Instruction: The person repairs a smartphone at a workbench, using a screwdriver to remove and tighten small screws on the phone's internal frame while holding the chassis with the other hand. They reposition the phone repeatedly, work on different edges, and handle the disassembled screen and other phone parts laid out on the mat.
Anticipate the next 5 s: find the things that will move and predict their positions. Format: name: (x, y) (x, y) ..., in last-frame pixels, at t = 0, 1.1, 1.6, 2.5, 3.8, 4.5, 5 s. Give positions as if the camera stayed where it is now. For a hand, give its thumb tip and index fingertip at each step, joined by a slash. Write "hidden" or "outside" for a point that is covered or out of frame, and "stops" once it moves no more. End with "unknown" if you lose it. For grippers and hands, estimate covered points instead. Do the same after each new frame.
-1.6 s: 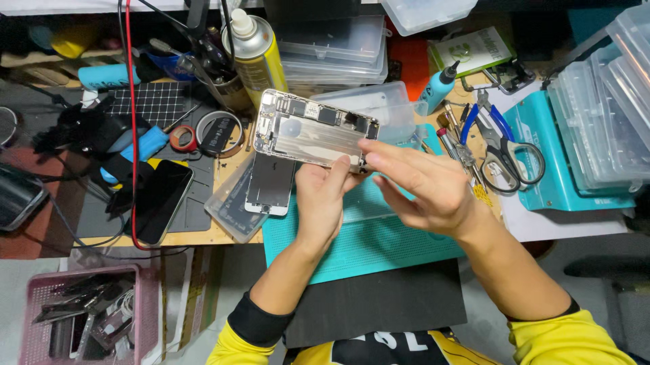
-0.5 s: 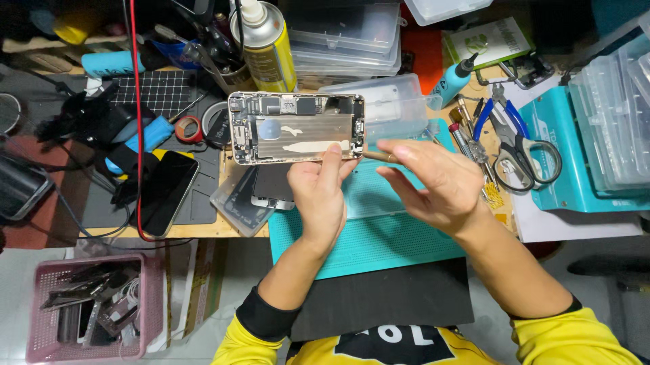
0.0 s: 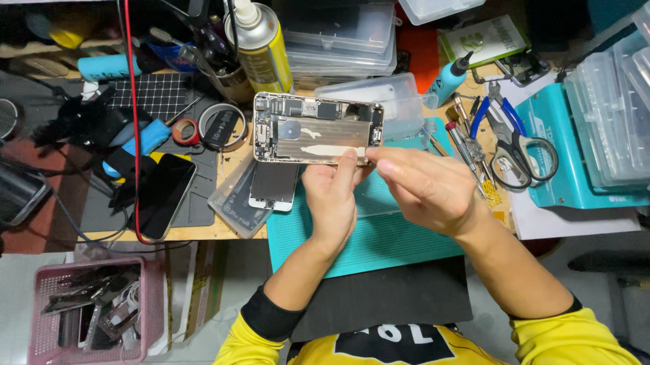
open gold smartphone chassis: (318, 130) (339, 144) (341, 144) (370, 161) (381, 201) (372, 202) (376, 208)
brass precision screwdriver: hidden (429, 132) (423, 133) (441, 125) (429, 141) (432, 146) (420, 154)
left hand: (350, 152)/(362, 152) (368, 171)/(375, 162) (366, 171)/(371, 161) (258, 129)/(303, 102) (379, 151)/(380, 146) (378, 159)/(373, 148) (379, 160)/(374, 154)
right hand: (388, 166)/(385, 158) (401, 139)/(401, 132) (394, 138)/(395, 134) (422, 128)/(416, 124) (404, 147)/(397, 144) (402, 153)/(399, 150) (395, 161)/(395, 153)

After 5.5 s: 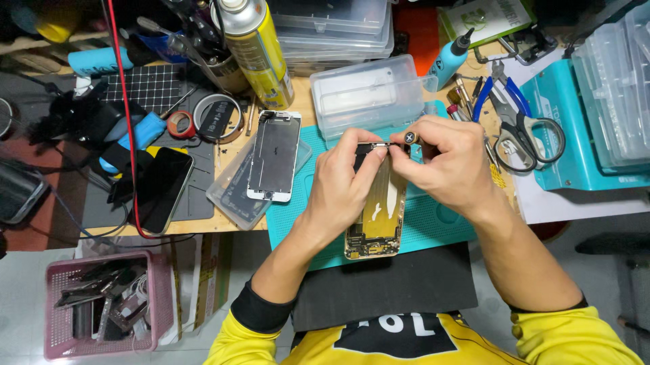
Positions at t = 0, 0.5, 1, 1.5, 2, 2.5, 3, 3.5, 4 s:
open gold smartphone chassis: (376, 201) (372, 205) (367, 206) (357, 205) (351, 149) (292, 126) (278, 128) (273, 117) (317, 114)
brass precision screwdriver: (412, 146) (402, 156) (401, 159) (400, 154) (436, 113) (431, 114) (413, 132) (410, 127) (441, 121)
left hand: (383, 149)/(376, 141) (384, 151)/(375, 145) (382, 153)/(375, 148) (379, 154)/(371, 147) (279, 100)/(329, 92) (328, 132)/(333, 125) (299, 158)/(295, 145) (286, 151)/(265, 126) (323, 156)/(299, 116)
right hand: (394, 150)/(402, 141) (398, 159)/(402, 151) (399, 162)/(396, 150) (398, 161)/(391, 150) (417, 122)/(409, 123) (423, 110)/(398, 126) (400, 142)/(403, 132) (400, 138)/(407, 118) (432, 126)/(442, 113)

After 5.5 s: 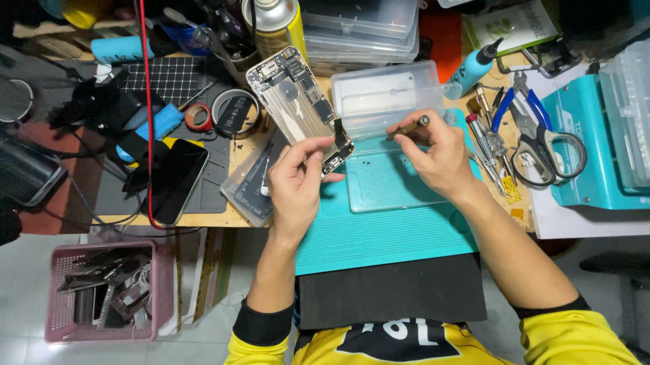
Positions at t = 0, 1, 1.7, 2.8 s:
open gold smartphone chassis: (301, 113) (361, 109) (305, 109) (348, 110)
brass precision screwdriver: (408, 128) (468, 132) (431, 125) (465, 116)
left hand: (319, 153)/(330, 139) (394, 164)/(388, 146) (342, 149)/(334, 135) (385, 164)/(377, 147)
right hand: (399, 137)/(404, 124) (460, 138)/(475, 118) (420, 132)/(420, 127) (464, 112)/(463, 113)

